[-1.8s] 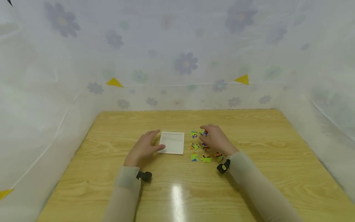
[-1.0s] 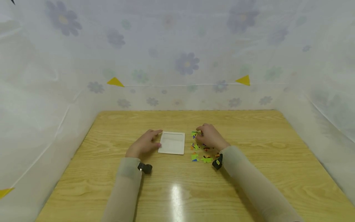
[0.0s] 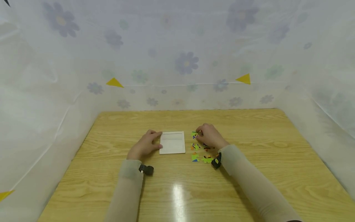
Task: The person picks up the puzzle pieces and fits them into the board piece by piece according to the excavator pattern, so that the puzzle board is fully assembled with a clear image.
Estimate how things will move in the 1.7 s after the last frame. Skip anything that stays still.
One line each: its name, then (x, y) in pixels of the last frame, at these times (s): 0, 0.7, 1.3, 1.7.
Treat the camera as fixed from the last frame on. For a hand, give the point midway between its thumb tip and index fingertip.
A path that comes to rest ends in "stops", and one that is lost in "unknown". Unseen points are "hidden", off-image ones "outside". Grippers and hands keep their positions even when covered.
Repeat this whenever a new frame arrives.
green corner puzzle piece with dark circle: (195, 134) (190, 132) (176, 135) (168, 136)
right hand: (197, 135) (193, 133) (179, 135) (172, 137)

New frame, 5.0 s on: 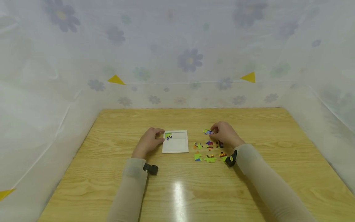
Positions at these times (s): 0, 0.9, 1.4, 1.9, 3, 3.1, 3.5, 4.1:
green puzzle piece with blue cab window: (208, 132) (191, 131) (180, 134) (176, 135) stops
right hand: (211, 133) (195, 132) (184, 135) (179, 136) (178, 136) (178, 136) (182, 134) (197, 133)

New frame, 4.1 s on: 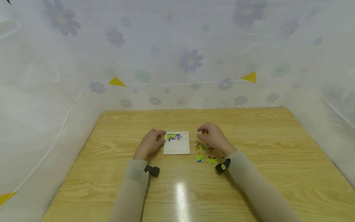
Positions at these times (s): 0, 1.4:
right hand: (198, 134) (225, 134)

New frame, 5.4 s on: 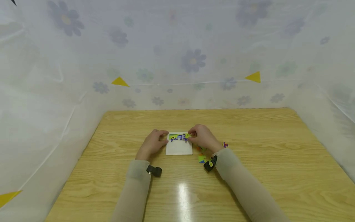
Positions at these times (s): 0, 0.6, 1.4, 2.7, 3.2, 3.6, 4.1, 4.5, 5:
green and orange puzzle piece: (202, 148) (202, 148) (202, 148) (202, 148) (202, 147) (201, 147) (202, 145) (200, 145) (187, 144)
right hand: (189, 137) (188, 137) (186, 138) (205, 143) (206, 148) (206, 148) (206, 147) (202, 146) (191, 145)

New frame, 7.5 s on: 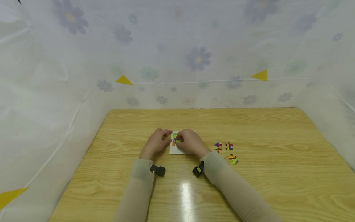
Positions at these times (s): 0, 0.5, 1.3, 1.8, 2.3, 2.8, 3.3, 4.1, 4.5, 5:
purple and red puzzle piece: (219, 147) (219, 147) (219, 147) (219, 147) (219, 147) (219, 147) (218, 147) (217, 145) (209, 144) (193, 143)
right hand: (177, 143) (178, 143) (181, 141) (199, 138) (216, 140) (223, 145) (222, 148) (221, 146) (212, 144) (197, 144)

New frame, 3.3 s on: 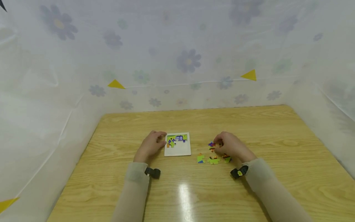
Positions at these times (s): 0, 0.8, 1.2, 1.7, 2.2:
purple and red puzzle piece: (212, 146) (210, 144) (202, 144) (187, 143) (180, 143)
right hand: (215, 147) (214, 146) (206, 144) (190, 145) (183, 144)

